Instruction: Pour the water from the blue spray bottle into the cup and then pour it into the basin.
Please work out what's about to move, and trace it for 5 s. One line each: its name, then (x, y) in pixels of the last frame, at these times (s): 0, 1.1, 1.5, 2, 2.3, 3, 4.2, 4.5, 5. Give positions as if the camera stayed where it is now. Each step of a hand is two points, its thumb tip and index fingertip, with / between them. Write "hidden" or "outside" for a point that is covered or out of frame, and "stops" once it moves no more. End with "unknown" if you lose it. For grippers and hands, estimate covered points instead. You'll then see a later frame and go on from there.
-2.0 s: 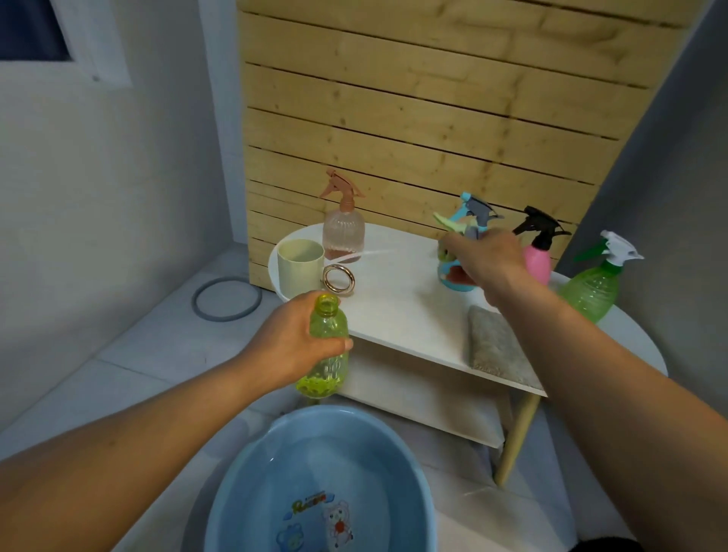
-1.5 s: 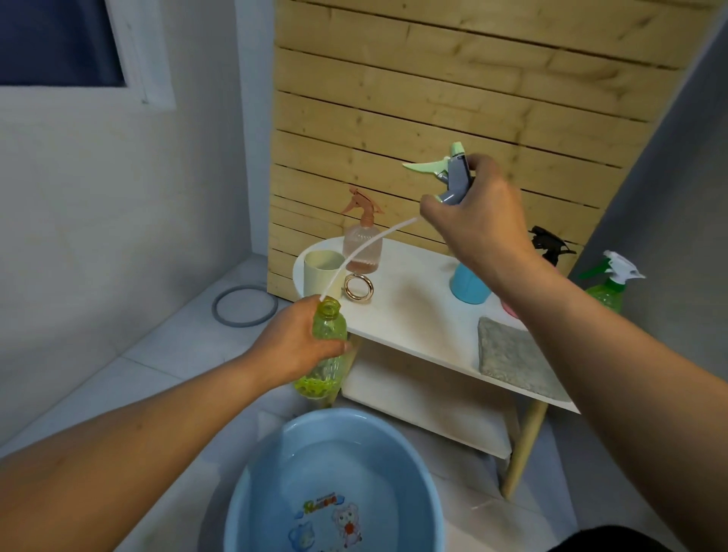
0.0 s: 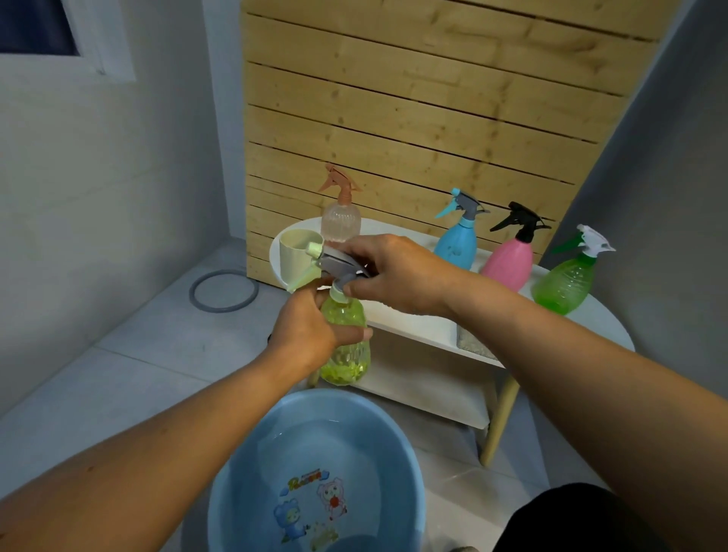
yellow-green translucent bottle: (345, 341) (405, 282) (406, 282) (407, 283) (405, 282) (408, 281) (406, 276) (409, 233) (399, 234)
grey and pale green spray head: (339, 266) (419, 211) (417, 212) (416, 207) (415, 209) (418, 206) (412, 204) (417, 161) (406, 173)
left hand: (371, 335)/(348, 289) (430, 278)/(416, 249) (430, 280)/(417, 251) (431, 281)/(407, 250) (422, 280)/(416, 239) (436, 277)/(403, 246) (433, 271)/(400, 246) (432, 229)/(407, 204) (409, 231)/(399, 207)
right hand: (344, 285)/(339, 272) (417, 227)/(420, 220) (418, 239)/(421, 224) (407, 238)/(428, 228) (410, 238)/(425, 227) (406, 237)/(431, 229) (411, 223)/(425, 215) (420, 168)/(425, 166) (409, 177)/(412, 174)

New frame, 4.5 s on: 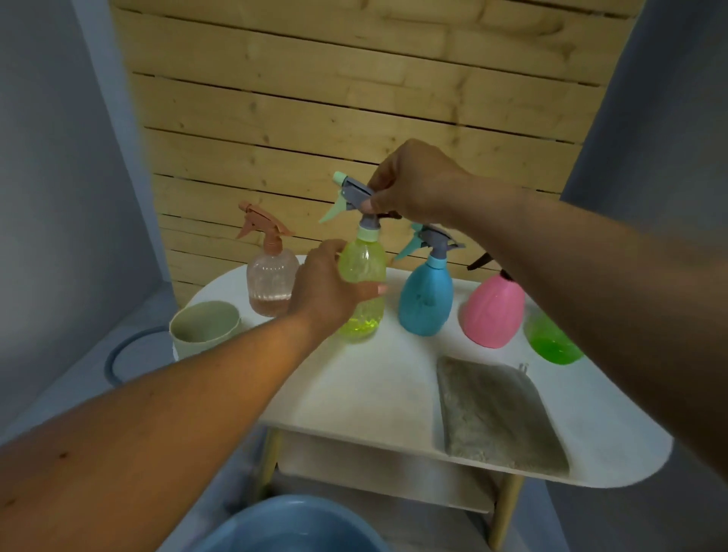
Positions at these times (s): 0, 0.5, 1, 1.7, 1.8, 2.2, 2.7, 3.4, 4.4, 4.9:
grey and pale green spray head: (357, 196) (348, 207) stops
blue plastic bottle: (425, 298) (425, 298) (425, 298) (424, 300) (423, 301) (411, 299) (328, 369) (240, 536) (269, 487) (266, 488)
grey and blue spray head: (432, 241) (432, 241) (432, 241) (424, 235) (425, 234) (434, 199) hidden hidden outside outside
left hand: (391, 287)/(354, 250) (363, 281)/(347, 249) (362, 284)/(346, 250) (359, 275)/(328, 236) (360, 274)/(328, 235) (412, 332)/(378, 259) (338, 539)/(313, 354) outside outside/(223, 551) outside
right hand: (362, 205)/(369, 200) (353, 212)/(357, 206) (350, 214)/(353, 208) (424, 255)/(430, 244) (428, 252)/(430, 242) (417, 224)/(423, 217) (310, 306)/(324, 286) outside (302, 537)/(326, 516) (295, 538)/(317, 526)

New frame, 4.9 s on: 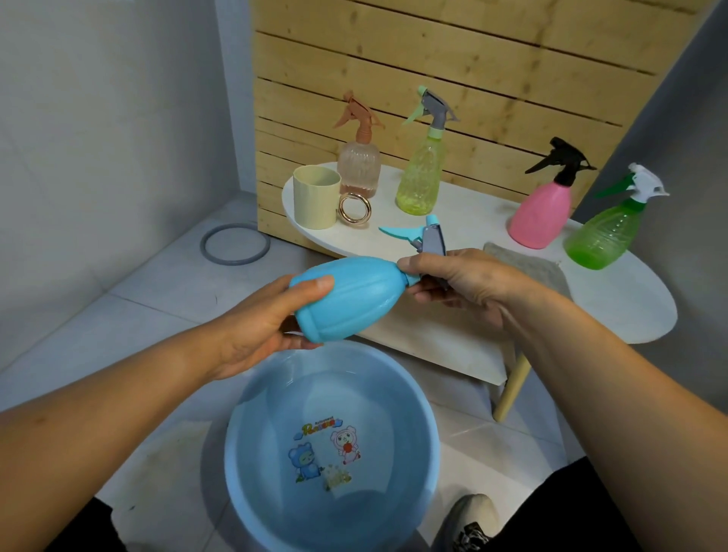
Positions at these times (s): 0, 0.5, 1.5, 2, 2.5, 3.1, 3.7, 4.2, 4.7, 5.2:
blue plastic bottle: (349, 297) (347, 300) (350, 303) (337, 271) (332, 268) (314, 275) (304, 278) (299, 344) (296, 375) (300, 376)
grey and blue spray head: (429, 241) (424, 251) (451, 219) (482, 228) (458, 255) (456, 260) stops
pale green cup with gold ring handle: (316, 197) (316, 197) (316, 197) (316, 197) (316, 197) (316, 197) (323, 168) (337, 273) (360, 401) (364, 417)
left hand: (338, 282)/(341, 281) (351, 338)/(328, 264) (334, 295)/(345, 290) (350, 295)/(334, 265) (345, 297)/(328, 247) (333, 305)/(302, 237) (320, 313)/(289, 242) (312, 386)/(290, 310) (309, 408)/(290, 344) (314, 406)/(297, 344)
right hand: (395, 268)/(403, 277) (390, 268)/(402, 280) (421, 240)/(430, 242) (456, 231)/(460, 249) (460, 250)/(472, 268) (370, 188)/(373, 203) (354, 175)/(359, 192) (368, 269)/(371, 295) (385, 402)/(384, 402) (377, 429)/(364, 415)

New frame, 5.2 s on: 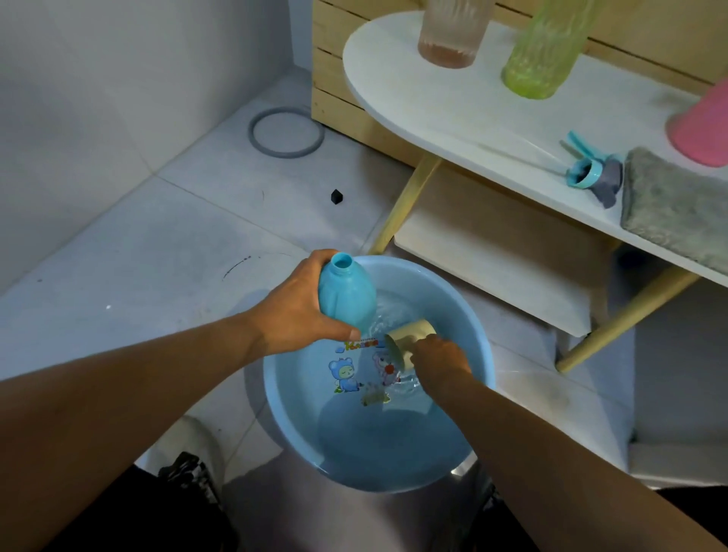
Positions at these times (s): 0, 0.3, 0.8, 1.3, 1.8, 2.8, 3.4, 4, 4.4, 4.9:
blue plastic bottle: (347, 296) (341, 279) (332, 212) (369, 245) (371, 251) (368, 255) (370, 259) stops
pale green cup with gold ring handle: (411, 344) (388, 344) (411, 295) (492, 139) (446, 157) (435, 179) stops
left hand: (360, 334)/(347, 258) (355, 318)/(340, 240) (352, 262)/(334, 152) (382, 301)/(378, 191) (382, 302)/(381, 204) (377, 309)/(377, 208) (376, 312)/(377, 214) (378, 314)/(381, 213) stops
right hand: (425, 362)/(412, 343) (413, 348)/(410, 363) (449, 290)/(464, 304) (564, 127)/(631, 171) (508, 136)/(539, 169) (500, 158)/(537, 192) (501, 156)/(539, 191) (500, 157)/(540, 199) stops

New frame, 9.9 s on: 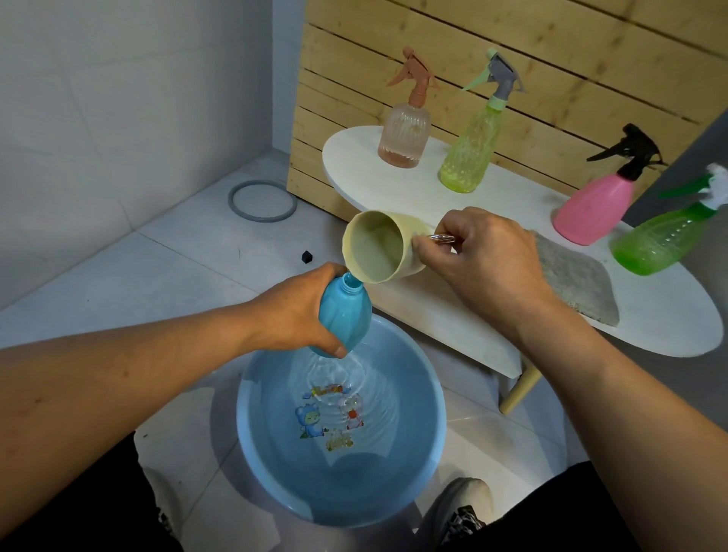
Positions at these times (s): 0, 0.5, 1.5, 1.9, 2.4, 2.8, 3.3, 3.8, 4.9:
pale green cup with gold ring handle: (384, 247) (384, 246) (382, 245) (382, 245) (382, 243) (382, 242) (380, 240) (380, 238) (379, 233)
right hand: (421, 233)/(452, 256) (421, 233)/(447, 255) (419, 232)/(447, 253) (417, 233)/(445, 254) (415, 233)/(446, 254) (416, 232)/(445, 250) (413, 231)/(439, 248) stops

